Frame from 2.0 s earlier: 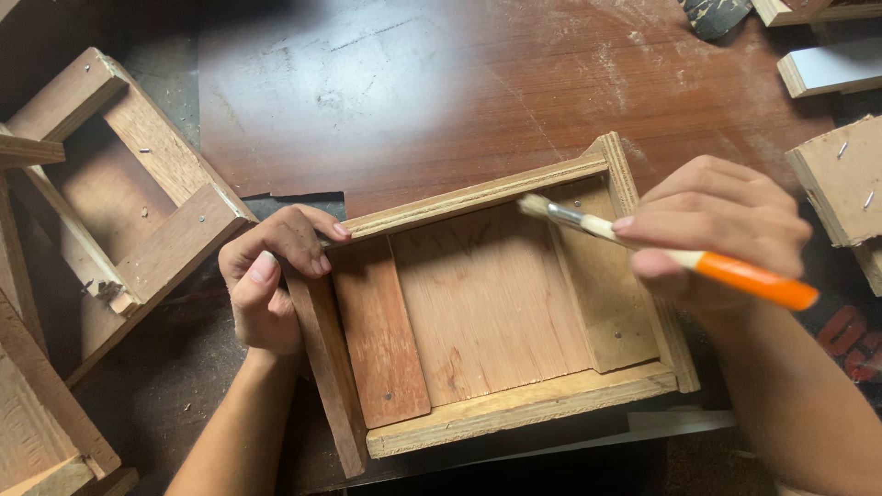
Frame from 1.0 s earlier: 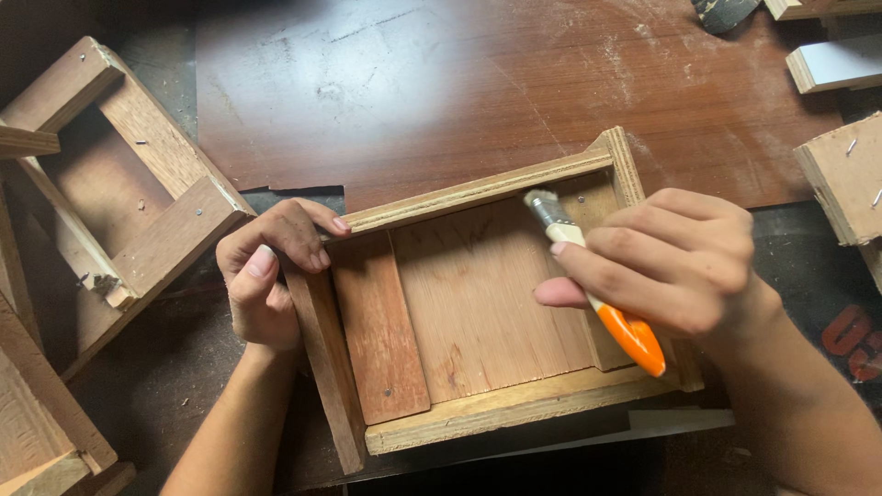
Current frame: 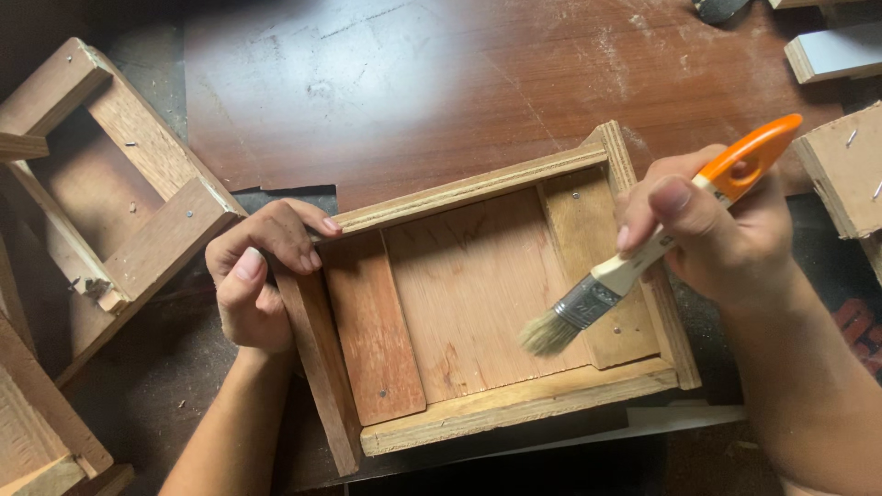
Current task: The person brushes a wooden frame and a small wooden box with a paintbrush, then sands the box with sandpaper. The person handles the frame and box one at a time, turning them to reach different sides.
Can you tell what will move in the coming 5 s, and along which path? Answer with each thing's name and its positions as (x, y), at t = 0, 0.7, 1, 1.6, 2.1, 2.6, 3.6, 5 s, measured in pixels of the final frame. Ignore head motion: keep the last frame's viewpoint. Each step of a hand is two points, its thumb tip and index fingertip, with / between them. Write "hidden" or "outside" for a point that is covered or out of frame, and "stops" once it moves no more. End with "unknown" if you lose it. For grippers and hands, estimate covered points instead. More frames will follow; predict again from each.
shallow plywood box: (481, 293) (467, 307) (457, 315) (456, 319) (457, 316) (455, 314) (454, 316) (464, 308)
orange-tipped paintbrush: (659, 241) (472, 324) (455, 346) (479, 356) (479, 370) (479, 326) (416, 318) (659, 185)
left hand: (254, 272)/(304, 282) (252, 280)/(298, 286) (247, 283)/(294, 283) (254, 283)/(298, 286) (250, 283)/(296, 286) (248, 285)/(295, 287) (243, 291)/(290, 293) (282, 289)/(295, 291)
right hand: (666, 201)/(636, 242) (449, 323)/(473, 346) (446, 297)/(457, 339) (471, 307)/(470, 354) (475, 390)/(473, 394) (458, 357)/(452, 360) (410, 342)/(372, 314) (707, 179)/(678, 154)

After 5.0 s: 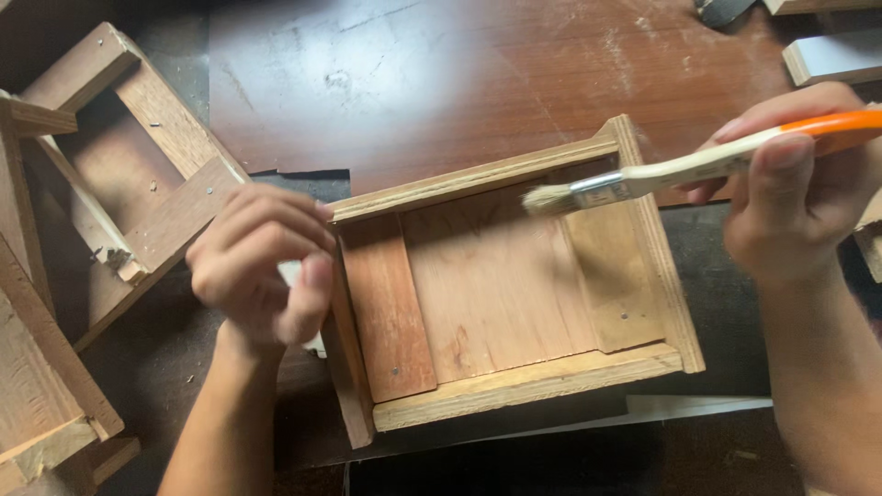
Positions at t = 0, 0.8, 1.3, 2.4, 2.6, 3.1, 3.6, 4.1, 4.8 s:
shallow plywood box: (499, 280) (480, 244) (472, 252) stops
orange-tipped paintbrush: (703, 165) (693, 243) (734, 242) (786, 227) (722, 252) (666, 258) (733, 240) (761, 219) (683, 268)
left hand: (324, 247)/(331, 254) (452, 366)/(488, 332) (463, 354)/(471, 332) (485, 370)/(478, 333) (489, 379)/(476, 336) (488, 377)/(477, 333) (466, 355)/(474, 327) (483, 370)/(478, 333) (467, 355)/(480, 329)
right hand: (755, 159)/(723, 136) (732, 197)/(679, 227) (789, 275)/(731, 221) (824, 246)/(799, 190) (795, 211)/(711, 222) (720, 222)/(660, 246) (762, 271)/(713, 224) (817, 208)/(742, 199) (710, 243)/(668, 268)

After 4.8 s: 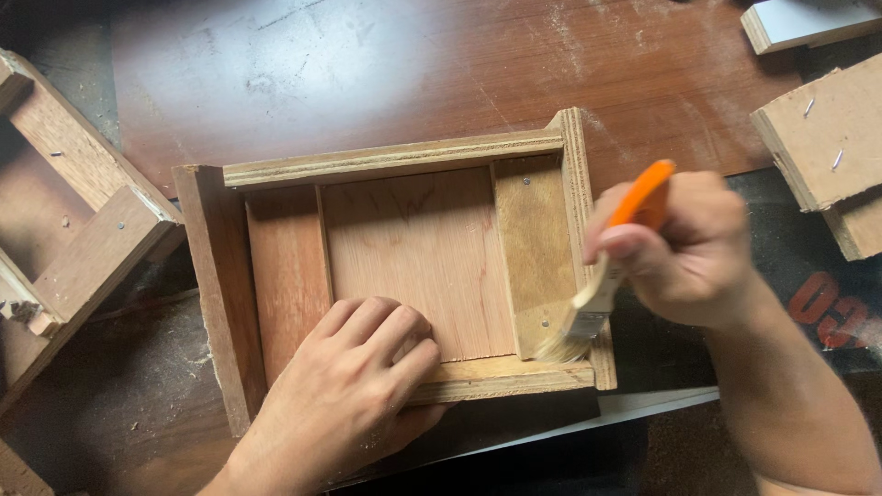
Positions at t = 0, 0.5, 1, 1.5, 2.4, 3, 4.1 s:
shallow plywood box: (407, 266) (405, 268) (403, 269) (404, 268) (412, 270) (402, 291) (402, 291)
orange-tipped paintbrush: (608, 269) (638, 209) (676, 193) (667, 231) (626, 209) (530, 295) (174, 347)
left hand: (410, 377)/(421, 349) (418, 382)/(421, 351) (432, 396)/(419, 354) (438, 400)/(421, 354) (401, 372)/(421, 346) (415, 457)/(357, 422) (225, 449)/(192, 424)
right hand: (626, 243)/(599, 266) (644, 240)/(641, 184) (738, 191)/(677, 184) (746, 178)/(663, 217) (663, 188)/(627, 182) (585, 323)/(563, 299) (232, 474)/(181, 438)

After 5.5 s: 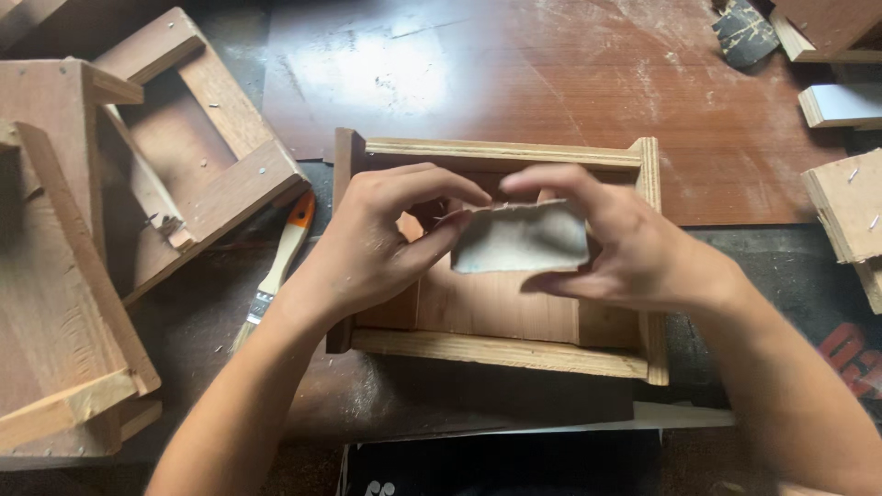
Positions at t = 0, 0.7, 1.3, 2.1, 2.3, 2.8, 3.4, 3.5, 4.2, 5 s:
shallow plywood box: (498, 254) (498, 254) (498, 254) (523, 255) (517, 259) (520, 265) stops
piece of maroon sandpaper with pale backing: (521, 237) (520, 237) (534, 253) (648, 176) (640, 254) (565, 342) (577, 338) (496, 356) (601, 319) (513, 351)
left hand: (466, 221)/(485, 204) (466, 242)/(459, 235) (372, 187)/(377, 149) (361, 200)/(370, 168) (388, 310)/(407, 264) (424, 394)/(389, 304) (420, 356)/(380, 303) (419, 350)/(384, 300) (416, 360)/(381, 306) (413, 366)/(387, 300)
right hand: (532, 260)/(518, 224) (556, 248)/(521, 248) (559, 256)/(521, 251) (686, 190)/(645, 174) (672, 268)/(634, 240) (575, 353)/(559, 315) (567, 371)/(557, 312) (497, 400)/(487, 342) (594, 346)/(584, 295) (512, 396)/(496, 341)

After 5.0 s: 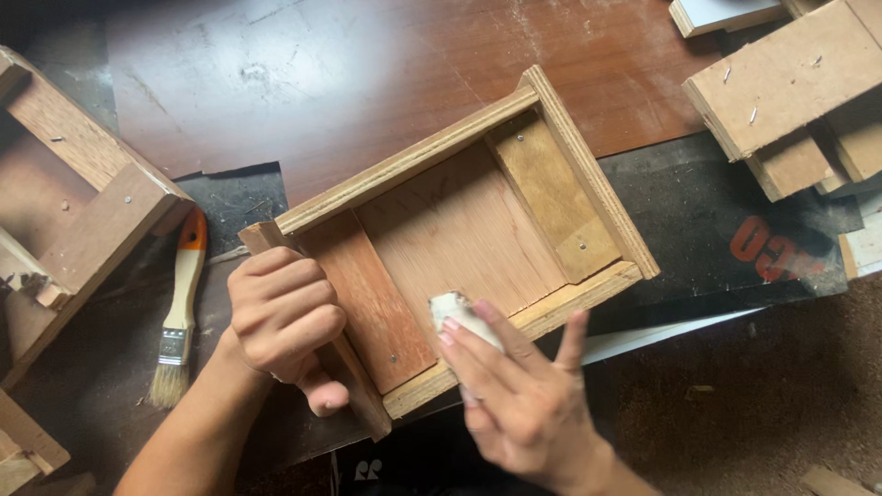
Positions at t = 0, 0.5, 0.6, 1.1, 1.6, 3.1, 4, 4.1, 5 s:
shallow plywood box: (449, 249) (451, 252) (448, 247) (453, 251) (429, 221) (430, 207) (433, 205) (439, 199) (435, 208)
piece of maroon sandpaper with pale backing: (464, 338) (461, 343) (546, 283) (588, 317) (665, 338) (476, 339) (508, 293) (512, 287) (454, 342)
left hand: (352, 396)/(313, 323) (354, 415)/(316, 323) (354, 418)/(313, 325) (352, 410)/(313, 324) (360, 394)/(308, 325) (385, 353)/(329, 342) (384, 355)/(327, 341) (384, 352)/(327, 341) (374, 355)/(322, 340)
right hand: (468, 389)/(444, 334) (460, 392)/(436, 335) (537, 332)/(516, 283) (641, 308)/(641, 300) (690, 330)/(708, 330) (489, 361)/(460, 326) (476, 354)/(451, 331) (501, 327)/(483, 302) (472, 372)/(453, 350)

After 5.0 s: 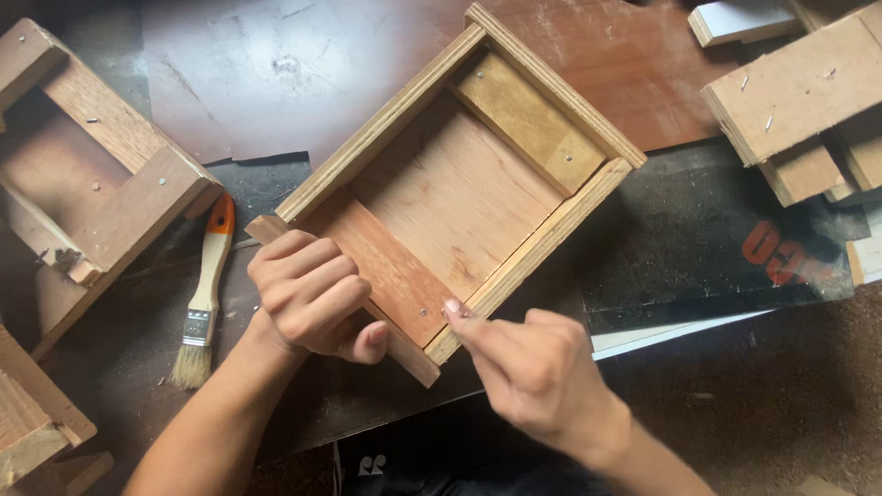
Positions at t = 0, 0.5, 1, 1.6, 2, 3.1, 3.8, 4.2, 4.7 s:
shallow plywood box: (448, 192) (444, 211) (447, 214) (453, 219) stops
piece of maroon sandpaper with pale backing: (463, 316) (482, 305) (524, 282) (531, 290) (504, 299) (481, 310) (585, 253) (502, 303) (494, 309)
left hand: (389, 313)/(340, 302) (376, 317)/(327, 306) (366, 330)/(329, 286) (363, 331)/(330, 284) stops
right hand: (479, 345)/(462, 321) (491, 327)/(470, 303) (521, 298)/(508, 270) (533, 304)/(523, 283) (504, 323)/(493, 299) (479, 335)/(469, 306) (584, 265)/(573, 237) (511, 310)/(496, 287) (500, 325)/(486, 293)

